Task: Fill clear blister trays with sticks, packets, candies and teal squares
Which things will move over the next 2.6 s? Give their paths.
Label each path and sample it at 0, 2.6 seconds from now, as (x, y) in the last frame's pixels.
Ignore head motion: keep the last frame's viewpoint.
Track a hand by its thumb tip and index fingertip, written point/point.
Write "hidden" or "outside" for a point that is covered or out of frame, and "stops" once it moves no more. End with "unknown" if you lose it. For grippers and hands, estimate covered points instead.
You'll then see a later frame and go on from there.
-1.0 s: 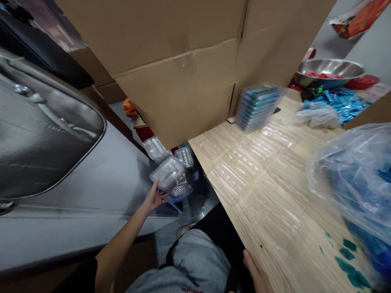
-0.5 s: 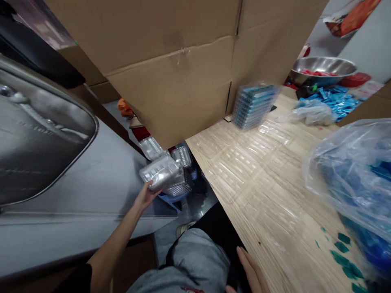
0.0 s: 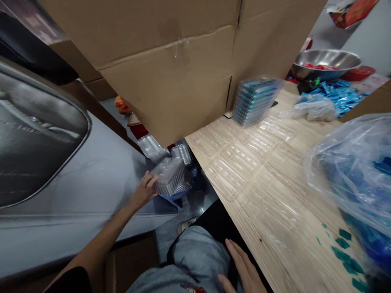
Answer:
stack of empty clear blister trays: (169, 174) (172, 184)
left hand: (163, 192)/(156, 179) (225, 141)/(223, 133)
right hand: (222, 270)/(222, 242) (244, 248)/(247, 245)

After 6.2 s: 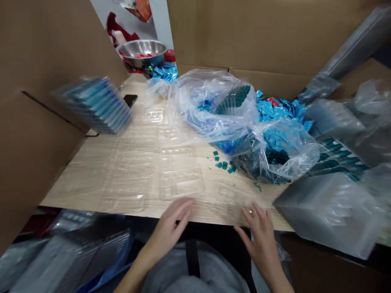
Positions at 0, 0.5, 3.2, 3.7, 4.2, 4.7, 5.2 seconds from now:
bunch of blue and teal sticks: hidden hidden (208, 96) (198, 69) (209, 174) (205, 187) (201, 189)
left hand: (190, 214)/(197, 204) (182, 189)/(183, 176) (211, 101)/(207, 102) (204, 56)/(205, 59) (219, 163)/(213, 165) (205, 169)/(212, 169) (205, 171)/(205, 182)
right hand: (241, 229)/(239, 213) (234, 211)/(226, 204) unknown

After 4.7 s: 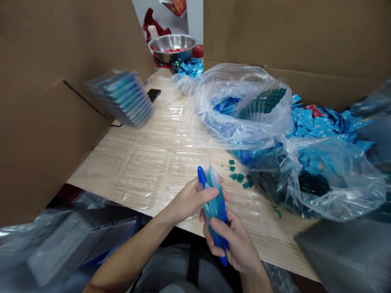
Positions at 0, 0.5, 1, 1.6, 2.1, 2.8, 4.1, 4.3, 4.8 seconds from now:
bunch of blue and teal sticks: (214, 210) (210, 208) (204, 193) (218, 231) (226, 225) (216, 221) (179, 151) (195, 148) (212, 152)
blue and teal stick: hidden hidden hidden hidden hidden hidden (177, 163) (183, 161) (188, 154)
left hand: (219, 190)/(226, 187) (218, 189)/(216, 199) (212, 184)/(211, 187) (211, 245)/(221, 225) (196, 226)/(205, 217) (190, 220)/(194, 206) (169, 162)/(171, 156) (174, 155)/(175, 155) (175, 153)/(180, 151)
right hand: (207, 218)/(202, 206) (221, 204)/(200, 214) (233, 202)/(223, 195) (220, 213)/(213, 205) (221, 211)/(220, 206) (205, 217)/(207, 212) (173, 158)/(172, 158) (186, 153)/(187, 155) (204, 153)/(204, 158)

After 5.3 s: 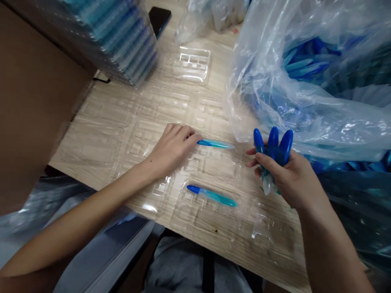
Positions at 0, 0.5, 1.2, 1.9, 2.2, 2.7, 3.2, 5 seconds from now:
bunch of blue and teal sticks: (271, 156) (258, 166) (291, 142) hidden hidden hidden hidden hidden
blue and teal stick: hidden (235, 167) (215, 103) stops
blue and teal stick: hidden hidden hidden (220, 167) (213, 147) (189, 54) stops
blue and teal stick: hidden hidden hidden (254, 178) (250, 157) (262, 161) (257, 196) (164, 87)
left hand: (195, 145)/(204, 142) (226, 157)/(238, 149) (206, 102)/(214, 103) (211, 153)/(220, 148) (199, 137)/(210, 134) (181, 49)/(188, 52) (236, 182)/(245, 177) (323, 53)/(317, 46)
right hand: (253, 152)/(252, 151) (236, 167)/(227, 159) (267, 136)/(266, 137) (223, 177)/(216, 181) (224, 155)/(220, 155) (250, 154)/(236, 154) (244, 174)/(225, 168) (280, 230)/(256, 209)

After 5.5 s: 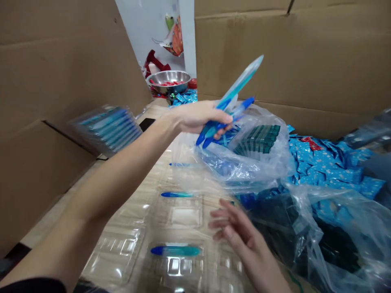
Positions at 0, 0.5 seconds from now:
bunch of blue and teal sticks: (227, 107) (171, 217)
left hand: (229, 122)/(228, 130) (165, 239)/(175, 194)
right hand: (223, 224)/(217, 202) (168, 196)/(176, 194)

